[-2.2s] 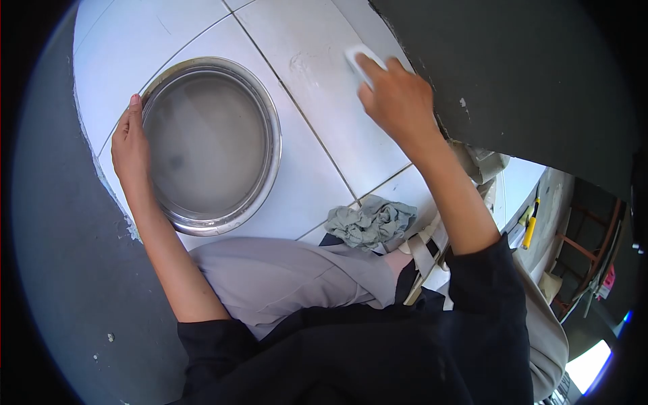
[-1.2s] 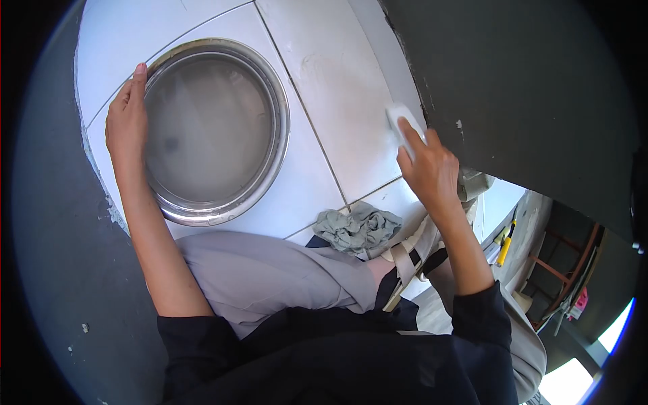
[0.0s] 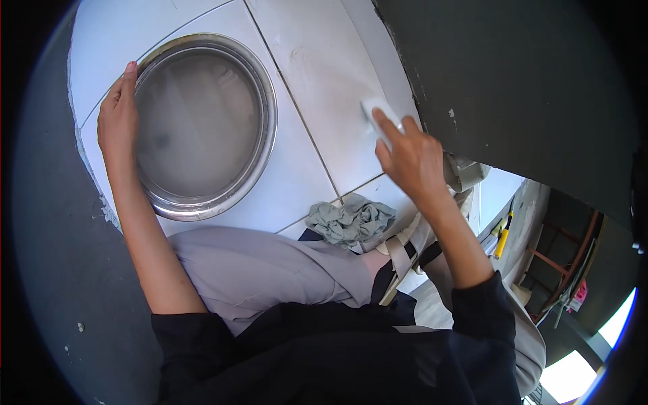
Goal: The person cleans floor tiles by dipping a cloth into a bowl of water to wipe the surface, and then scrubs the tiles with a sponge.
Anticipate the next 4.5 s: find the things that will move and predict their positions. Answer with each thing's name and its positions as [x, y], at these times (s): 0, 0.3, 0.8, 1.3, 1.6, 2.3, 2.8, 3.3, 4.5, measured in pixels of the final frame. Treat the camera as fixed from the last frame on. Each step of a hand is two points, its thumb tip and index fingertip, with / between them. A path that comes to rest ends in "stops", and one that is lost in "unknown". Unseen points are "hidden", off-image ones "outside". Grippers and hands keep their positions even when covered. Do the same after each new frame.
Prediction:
white rectangular sponge: [383, 118] [376, 97] [367, 128] [368, 135] [372, 99] [354, 114] [350, 86] [345, 59] [351, 98]
right hand: [385, 136]/[378, 105] [377, 123]/[374, 93] [368, 147]/[373, 119] [362, 149]/[367, 122] [364, 118]/[368, 101] [350, 137]/[353, 113] [345, 114]/[349, 88] [342, 81]/[344, 58] [353, 114]/[352, 87]

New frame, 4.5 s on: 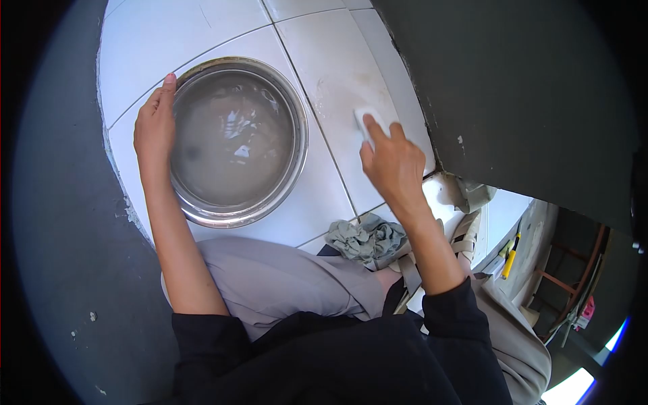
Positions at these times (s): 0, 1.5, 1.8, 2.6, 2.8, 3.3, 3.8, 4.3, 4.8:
white rectangular sponge: [372, 126] [380, 70] [386, 97] [365, 121] [355, 69] [341, 101] [334, 129] [343, 136] [349, 124]
right hand: [372, 140]/[373, 116] [386, 92]/[382, 73] [390, 117]/[386, 96] [364, 137]/[360, 111] [355, 97]/[352, 73] [343, 130]/[336, 102] [342, 151]/[334, 128] [345, 152]/[338, 131] [351, 151]/[346, 123]

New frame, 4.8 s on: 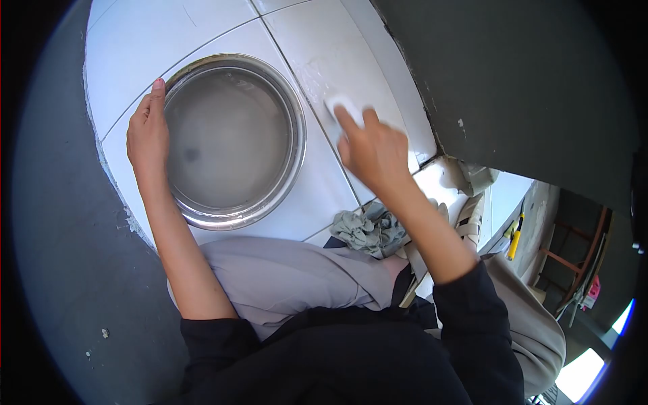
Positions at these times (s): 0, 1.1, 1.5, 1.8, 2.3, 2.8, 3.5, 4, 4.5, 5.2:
white rectangular sponge: [346, 113] [369, 117] [374, 100] [380, 113] [384, 103] [398, 131] [414, 134] [414, 140] [409, 127] [429, 194]
left hand: [159, 78]/[162, 94] [159, 77]/[160, 92] [159, 78]/[161, 94] [160, 76]/[161, 91] [159, 79]/[161, 91] [160, 78]/[160, 91] [162, 77]/[160, 90] [161, 78]/[159, 89] [143, 78]/[127, 72] [426, 239]/[411, 185]
right hand: [350, 141]/[344, 112] [370, 140]/[365, 115] [373, 124]/[370, 98] [380, 138]/[378, 108] [383, 129]/[381, 103] [394, 148]/[394, 121] [410, 158]/[411, 133] [409, 168]/[412, 141] [400, 152]/[416, 119] [467, 208]/[415, 186]

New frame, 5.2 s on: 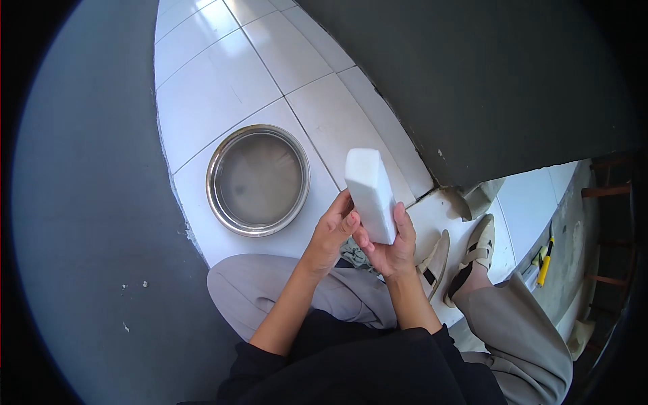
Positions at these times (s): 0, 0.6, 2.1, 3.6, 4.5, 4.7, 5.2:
white rectangular sponge: [371, 194] [294, 195] hidden [435, 180] [432, 192] stops
left hand: [356, 216]/[367, 194] [289, 201]/[296, 179] [412, 165]/[403, 163] [391, 167]/[394, 164] [385, 176]/[388, 170] stops
right hand: [404, 201]/[365, 193] [365, 211]/[353, 215] [479, 197]/[473, 195] [429, 185]/[438, 162] [430, 201]/[439, 191] stops

